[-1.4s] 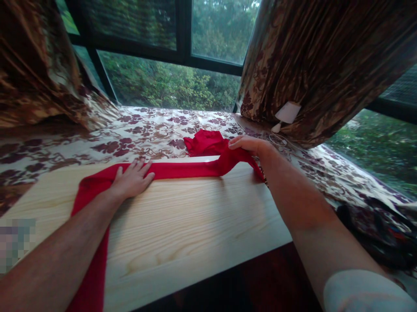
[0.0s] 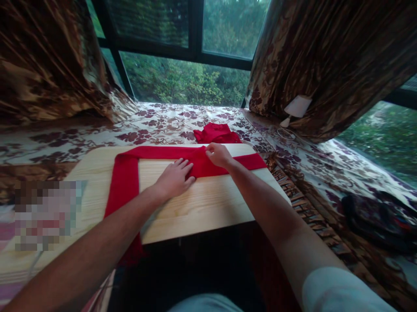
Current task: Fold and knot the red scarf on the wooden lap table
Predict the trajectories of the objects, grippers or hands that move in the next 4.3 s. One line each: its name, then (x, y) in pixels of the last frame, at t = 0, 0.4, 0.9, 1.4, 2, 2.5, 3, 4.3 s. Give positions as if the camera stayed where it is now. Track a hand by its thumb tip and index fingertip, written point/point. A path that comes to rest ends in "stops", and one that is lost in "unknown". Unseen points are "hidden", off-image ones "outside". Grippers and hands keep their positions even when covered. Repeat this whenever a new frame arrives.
long red fringed scarf: (189, 156) (189, 157) (192, 159) (196, 167) (190, 179) (167, 178) (166, 182) (146, 190)
left hand: (193, 177)/(192, 164) (193, 181)/(191, 167) (193, 180)/(191, 166) (200, 178)/(204, 183) (190, 209)/(190, 205) (143, 200)/(150, 187) unknown
right hand: (207, 153)/(206, 151) (235, 171)/(239, 165) (256, 181)/(257, 177) (237, 193)/(230, 183) (180, 246)/(180, 231) (176, 200)/(173, 197) (182, 176)/(184, 164) (186, 175)/(185, 165)

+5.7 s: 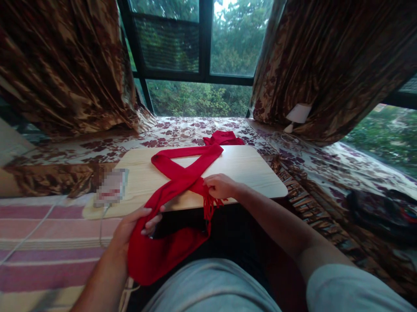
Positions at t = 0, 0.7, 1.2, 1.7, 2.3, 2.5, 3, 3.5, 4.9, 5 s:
long red fringed scarf: (184, 178) (187, 178) (190, 179) (190, 179) (186, 180) (188, 179) (190, 177) (192, 177) (200, 174) (200, 175)
left hand: (155, 211)/(162, 211) (147, 222)/(147, 230) (128, 236)/(137, 236) (143, 220)/(148, 206) (147, 206)/(149, 207) (151, 197)/(150, 205) (188, 183)/(183, 173) (189, 183)/(184, 173) (194, 181)/(197, 173) (194, 181)/(197, 173)
right hand: (211, 189)/(209, 193) (205, 187)/(207, 185) (205, 188)/(205, 185) (202, 177)/(202, 171) (193, 179)/(197, 168) (196, 178)/(200, 167) (196, 178)/(200, 167) (197, 179)/(200, 167) (210, 162)/(213, 160) (211, 161)/(215, 161)

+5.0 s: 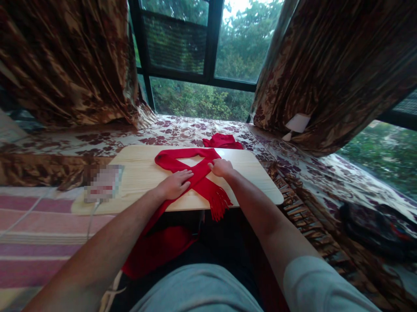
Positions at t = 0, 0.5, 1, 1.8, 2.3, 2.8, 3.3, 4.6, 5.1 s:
long red fringed scarf: (197, 176) (199, 175) (199, 174) (198, 175) (198, 174) (198, 174) (196, 175) (185, 177) (185, 181)
left hand: (191, 183)/(194, 174) (191, 184)/(195, 176) (191, 184)/(196, 176) (192, 184)/(194, 174) (193, 183)/(194, 174) (192, 183)/(193, 174) (192, 183)/(193, 174) (178, 165)/(177, 159) (175, 164)/(173, 160)
right hand: (209, 163)/(212, 163) (215, 154)/(218, 150) (209, 152)/(210, 147) (207, 149)/(208, 143) (216, 149)/(215, 146) (213, 154)/(211, 154) (207, 161)/(206, 163) (191, 168)/(191, 169) (179, 165)/(175, 161)

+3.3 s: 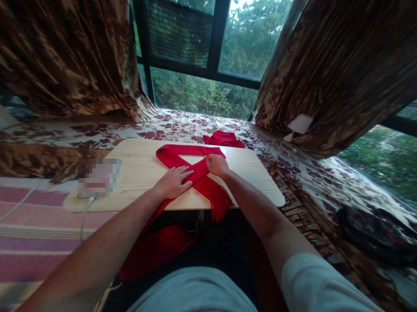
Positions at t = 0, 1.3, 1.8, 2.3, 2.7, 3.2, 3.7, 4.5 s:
long red fringed scarf: (197, 172) (185, 174) (185, 178) (185, 179) (186, 179) (186, 180) (185, 180) (190, 177)
left hand: (192, 181)/(194, 171) (178, 162)/(178, 156) (176, 161)/(174, 156) (177, 162)/(175, 156) (175, 159)/(171, 155) (173, 156)/(170, 155) (172, 157)/(166, 144) (168, 154)/(165, 147)
right hand: (209, 159)/(208, 161) (192, 165)/(192, 166) (179, 162)/(176, 157) (180, 156)/(174, 148) (179, 158)/(177, 156) (177, 158)/(172, 153) (177, 159)/(175, 156) (189, 153)/(189, 152)

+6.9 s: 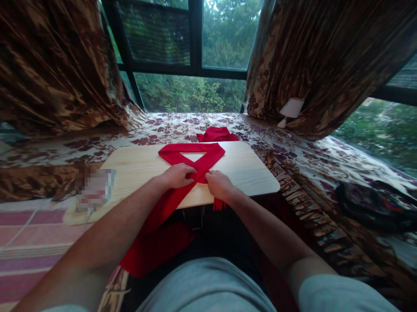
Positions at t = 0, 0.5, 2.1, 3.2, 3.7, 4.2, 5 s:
long red fringed scarf: (200, 169) (201, 168) (199, 168) (199, 163) (198, 163) (206, 163) (208, 165)
left hand: (193, 180)/(197, 176) (202, 176)/(197, 173) (196, 168)/(194, 168) unknown
right hand: (209, 182)/(205, 181) (207, 175)/(206, 173) (188, 190)/(184, 181) (198, 179)/(194, 178) (195, 174)/(190, 169) (198, 182)/(202, 183) (204, 179)/(206, 179)

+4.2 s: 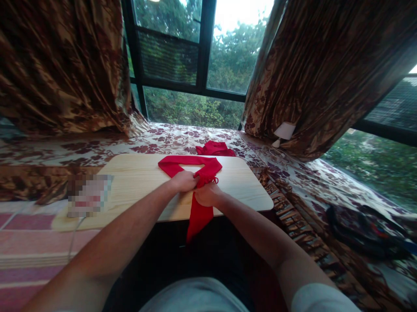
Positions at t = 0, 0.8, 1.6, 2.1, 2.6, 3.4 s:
long red fringed scarf: (204, 176) (205, 178) (205, 183) (202, 185) stops
left hand: (198, 179)/(194, 183) (200, 177)/(193, 182) (199, 186)/(198, 186) (197, 189)/(194, 191) stops
right hand: (194, 194)/(198, 195) (200, 192)/(203, 192) (208, 195)/(199, 189) (212, 193)/(209, 191) (207, 188)/(206, 189) (223, 196)/(216, 195)

